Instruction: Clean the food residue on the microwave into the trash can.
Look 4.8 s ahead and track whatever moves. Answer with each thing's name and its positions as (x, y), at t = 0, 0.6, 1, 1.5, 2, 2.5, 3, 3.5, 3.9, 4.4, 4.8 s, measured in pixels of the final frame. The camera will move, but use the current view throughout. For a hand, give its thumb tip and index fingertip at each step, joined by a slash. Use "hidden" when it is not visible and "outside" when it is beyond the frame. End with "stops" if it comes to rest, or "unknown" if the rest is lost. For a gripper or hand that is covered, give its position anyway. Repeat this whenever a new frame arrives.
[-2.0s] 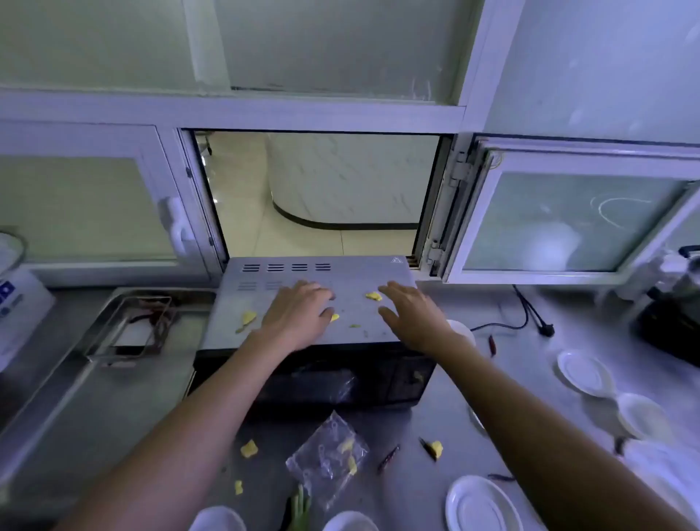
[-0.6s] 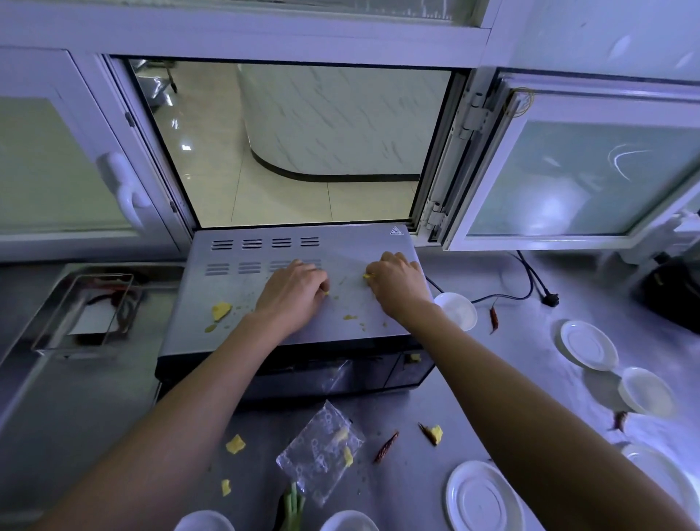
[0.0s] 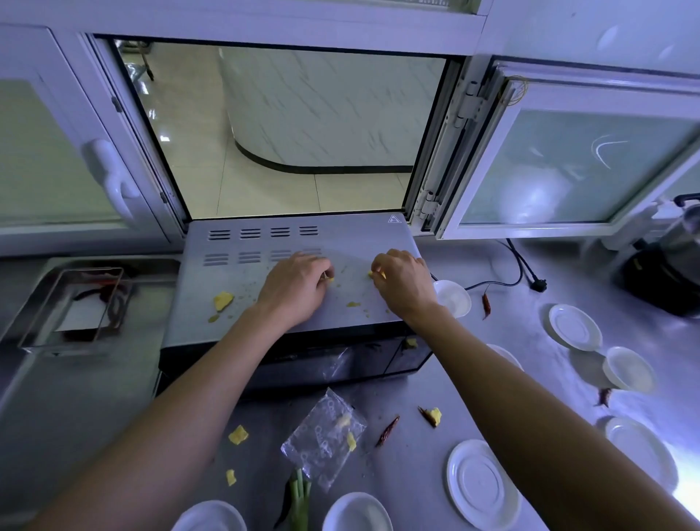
small yellow food scrap: (327, 275) (320, 283) (335, 284) (454, 315) outside outside outside outside outside outside outside
small yellow food scrap: (377, 274) (376, 281) (387, 279) (499, 321) outside outside outside outside outside outside outside
left hand: (322, 276)/(328, 273) (316, 283)/(323, 279) (334, 283)/(338, 281) (448, 317)/(455, 313) outside outside outside outside outside outside outside
right hand: (377, 268)/(378, 270) (378, 276)/(381, 281) (394, 277)/(395, 285) (515, 328)/(509, 332) outside outside outside outside outside outside outside

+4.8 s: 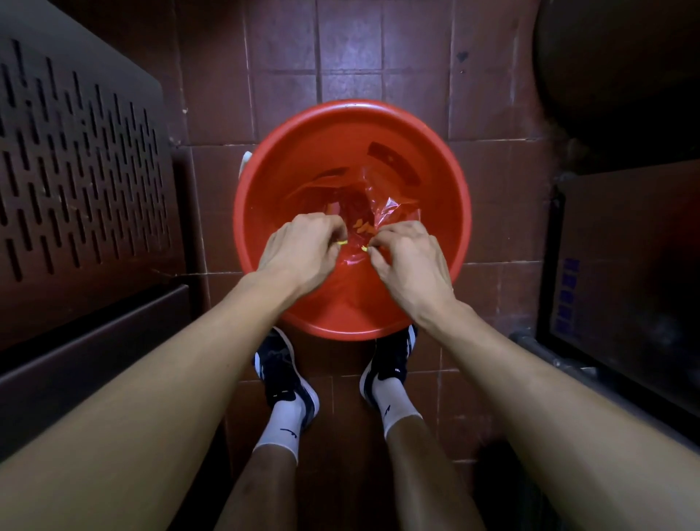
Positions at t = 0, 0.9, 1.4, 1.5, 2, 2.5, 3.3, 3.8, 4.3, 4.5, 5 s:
left hand: (339, 242)/(346, 236) (315, 303)/(309, 242) unknown
right hand: (374, 247)/(373, 247) (384, 294)/(385, 248) unknown

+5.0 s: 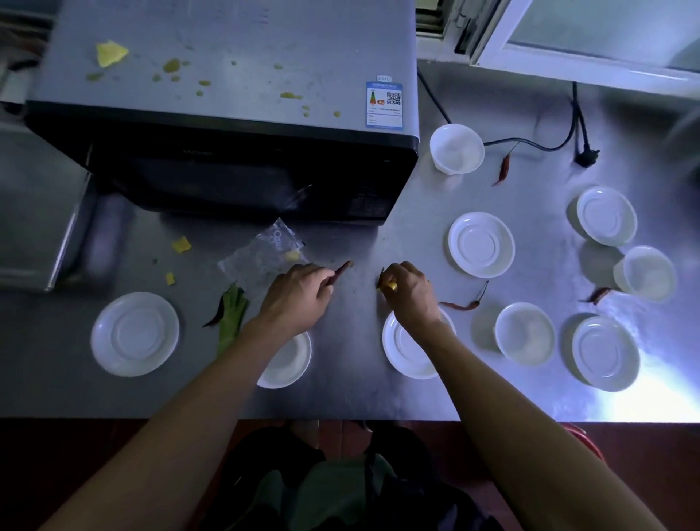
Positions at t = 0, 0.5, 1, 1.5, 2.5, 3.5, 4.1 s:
yellow scrap with dried chili: (389, 285) (339, 274) (326, 278) (348, 287) outside outside outside
clear plastic bag: (262, 256) (287, 257) (288, 262) (292, 261) (588, 443) (645, 507) (580, 486)
left hand: (329, 285)/(328, 280) (274, 274)/(270, 244) (264, 259)/(259, 228) (267, 255)/(279, 245) (608, 498)/(629, 490) outside (626, 503)/(644, 501)
right hand: (390, 289)/(388, 285) (333, 278)/(330, 273) (321, 281)/(318, 276) (341, 293)/(336, 286) outside outside outside

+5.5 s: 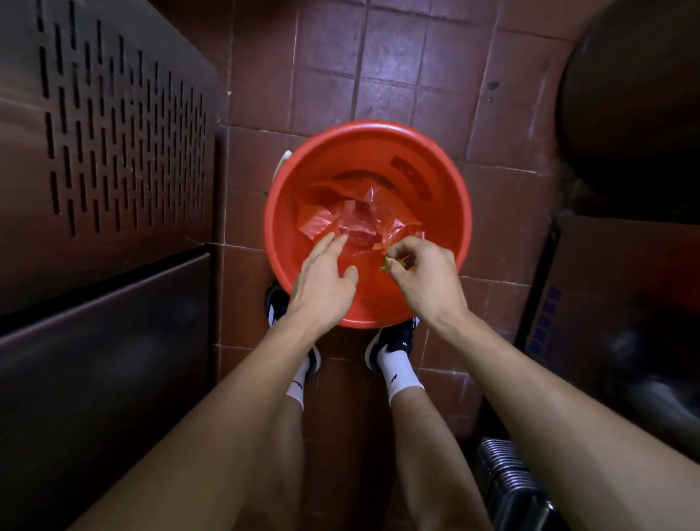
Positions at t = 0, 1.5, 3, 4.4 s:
left hand: (351, 265)/(343, 230) outside/(84, 363) unknown
right hand: (393, 262)/(389, 261) (394, 468)/(367, 382) unknown

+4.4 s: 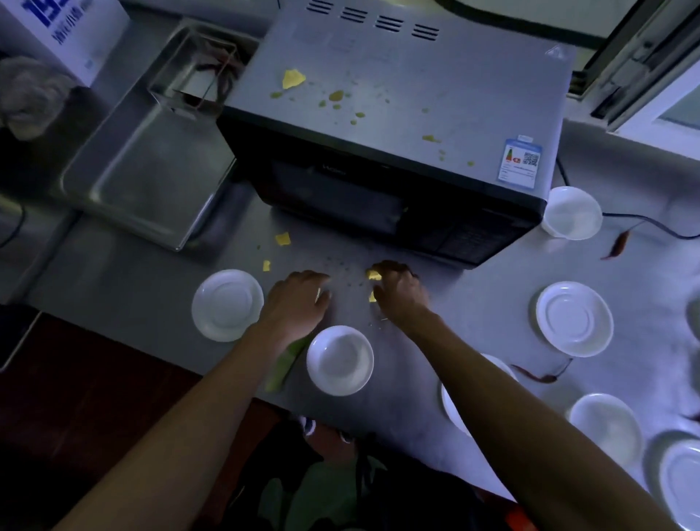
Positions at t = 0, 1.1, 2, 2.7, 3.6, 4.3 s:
square yellow food scrap: (283, 239) (284, 238) (317, 252) (459, 428) outside outside
pale yellow food scrap: (374, 275) (326, 258) (364, 279) (513, 461) outside outside
left hand: (326, 289)/(329, 277) (276, 245)/(285, 229) (309, 251)/(315, 249) (450, 422)/(461, 428) outside outside
right hand: (378, 288)/(371, 270) (323, 259)/(327, 252) (361, 279)/(362, 276) (511, 470)/(515, 465) outside outside

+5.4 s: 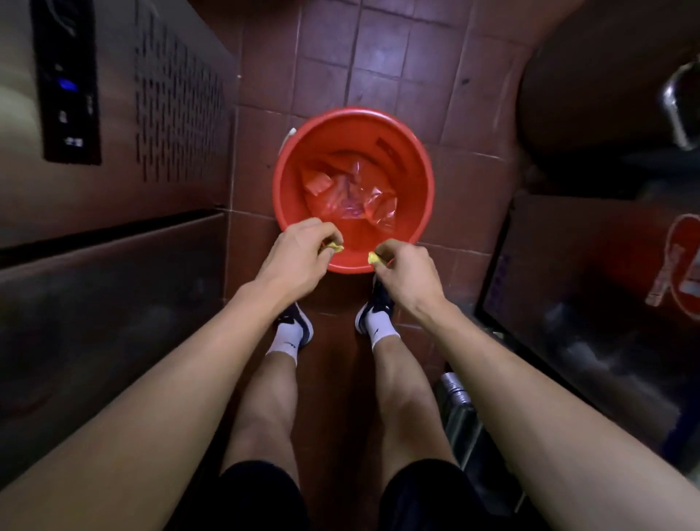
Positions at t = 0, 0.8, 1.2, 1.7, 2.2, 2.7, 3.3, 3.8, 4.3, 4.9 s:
square yellow food scrap: (336, 246) (348, 191) (348, 203) (343, 198) hidden hidden hidden hidden hidden hidden
pale yellow food scrap: (374, 258) (363, 211) (365, 206) (361, 199) hidden hidden hidden hidden hidden hidden
left hand: (331, 251)/(341, 246) (344, 194)/(351, 189) (342, 203)/(348, 195) (336, 233)/(337, 222) (286, 281)/(286, 236) (55, 422)/(51, 304) unknown
right hand: (376, 262)/(374, 255) (367, 214)/(365, 206) (369, 210)/(367, 204) (376, 223)/(374, 214) (342, 264)/(340, 247) (244, 395)/(228, 287) unknown

